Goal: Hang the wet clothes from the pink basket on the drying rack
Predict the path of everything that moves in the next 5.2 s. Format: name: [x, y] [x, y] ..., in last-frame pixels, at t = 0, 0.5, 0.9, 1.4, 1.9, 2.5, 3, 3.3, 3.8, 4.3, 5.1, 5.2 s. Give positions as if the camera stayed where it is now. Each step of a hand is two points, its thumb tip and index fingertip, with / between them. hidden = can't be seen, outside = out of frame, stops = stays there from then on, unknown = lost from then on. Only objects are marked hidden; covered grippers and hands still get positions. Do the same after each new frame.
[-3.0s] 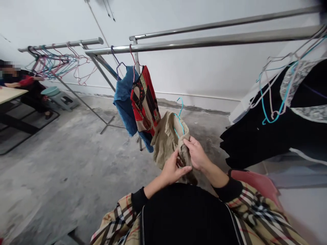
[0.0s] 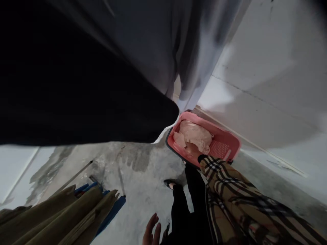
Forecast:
cream lace top: [194, 134] [167, 182] outside outside outside outside outside outside outside outside outside outside
right hand: [184, 146]/[186, 145] [146, 235]/[155, 223] outside outside unknown

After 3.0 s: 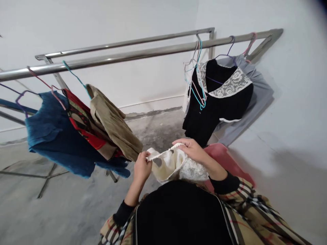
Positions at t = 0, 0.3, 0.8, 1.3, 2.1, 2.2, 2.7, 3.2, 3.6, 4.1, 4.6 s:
cream lace top: [176, 165] [183, 163] [166, 171] [159, 169] [159, 157] [162, 158] [176, 164] [168, 165] [161, 167] [161, 167] [164, 162]
white wire hanger: [191, 73] [191, 73] [191, 72] [185, 84] [192, 163] [188, 163] [182, 152] [178, 151] [171, 148] [166, 149] [155, 145]
left hand: [150, 160]/[151, 155] [164, 164]/[165, 158] [166, 165]/[163, 167] [158, 160]/[156, 157] [158, 150]/[157, 145] [163, 152]/[162, 150] [169, 156]/[169, 155] [163, 157]/[162, 154] [155, 157]/[155, 154] [147, 158]/[149, 153] [134, 158]/[135, 153]
right hand: [177, 146]/[172, 145] [186, 141]/[180, 139] [187, 95]/[191, 90] [184, 91]/[181, 89] [203, 163]/[199, 167] [197, 163]/[194, 168] [188, 147]/[186, 145] [193, 155]/[192, 151] [185, 153]/[183, 151] [177, 147]/[175, 147] [190, 146]/[188, 145]

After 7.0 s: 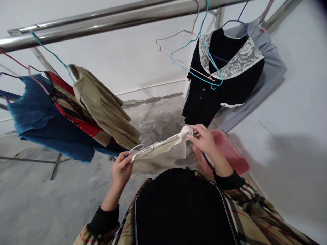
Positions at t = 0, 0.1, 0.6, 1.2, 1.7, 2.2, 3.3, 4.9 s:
cream lace top: [162, 154] [160, 154] [165, 149] [179, 146] [178, 148] [182, 144] [149, 104] [141, 109]
white wire hanger: [153, 146] [153, 146] [161, 137] [171, 128] [172, 128] [166, 114] [113, 49] hidden
left hand: [132, 157]/[136, 155] [132, 156]/[136, 154] [142, 150]/[145, 144] [141, 136]/[142, 132] [139, 131]/[139, 131] [140, 131]/[141, 122] [138, 160]/[138, 153] [191, 156]/[185, 158]
right hand: [186, 136]/[186, 128] [184, 139]/[182, 129] [184, 139]/[180, 137] [196, 140]/[192, 137] [206, 144]/[200, 141] [205, 134]/[199, 129] [137, 95]/[135, 87] unknown

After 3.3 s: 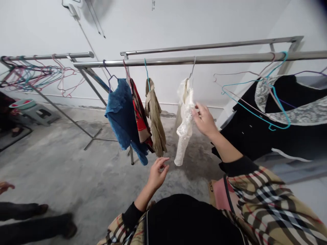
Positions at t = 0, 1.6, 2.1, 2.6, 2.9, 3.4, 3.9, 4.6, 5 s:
cream lace top: [184, 119] [184, 108] stops
plain white top: hidden hidden [265, 192] [254, 189] [224, 182] [201, 187] [201, 190] [196, 189] [196, 189]
left hand: [167, 165]/[169, 159] [214, 191]/[206, 190] [229, 190]/[222, 184] unknown

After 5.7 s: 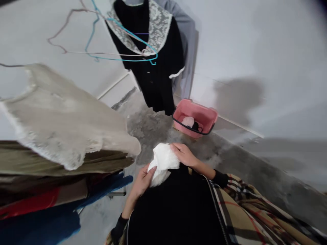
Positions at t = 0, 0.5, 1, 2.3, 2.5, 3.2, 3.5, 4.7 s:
plain white top: [163, 161] [162, 150] [154, 146] [135, 142] [127, 154] [153, 151] [160, 155] [173, 130]
left hand: [156, 167]/[159, 164] [140, 167]/[144, 166] [127, 154]/[132, 153] [94, 148]/[102, 143] [94, 146]/[109, 141] [158, 165]/[158, 154] [149, 151]/[143, 141] [138, 150]/[141, 152]
right hand: [170, 145]/[173, 153] [178, 130]/[179, 138] [164, 118]/[166, 124] [162, 108]/[163, 108] [159, 118]/[160, 112] [151, 139]/[152, 140] [155, 140]/[157, 142] [179, 108]/[174, 111]

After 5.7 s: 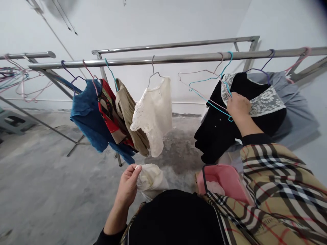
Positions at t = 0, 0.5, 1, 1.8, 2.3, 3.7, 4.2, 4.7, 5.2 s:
plain white top: [152, 180] [147, 182] [134, 177] [135, 170] [149, 174] [141, 175] [149, 169] [148, 171] [164, 165]
pale pink wire hanger: [211, 83] [209, 83] [192, 113] [159, 173] [160, 162] [140, 162] [148, 163] [144, 156] [169, 147]
left hand: [142, 165]/[139, 170] [139, 169]/[138, 174] [130, 162]/[130, 165] [135, 162]/[136, 164] [141, 166]/[141, 164] [112, 172]/[113, 169] [122, 174]/[125, 171] [126, 165]/[128, 163] [124, 160]/[126, 158]
right hand: [228, 98]/[229, 96] [223, 92]/[226, 92] unknown

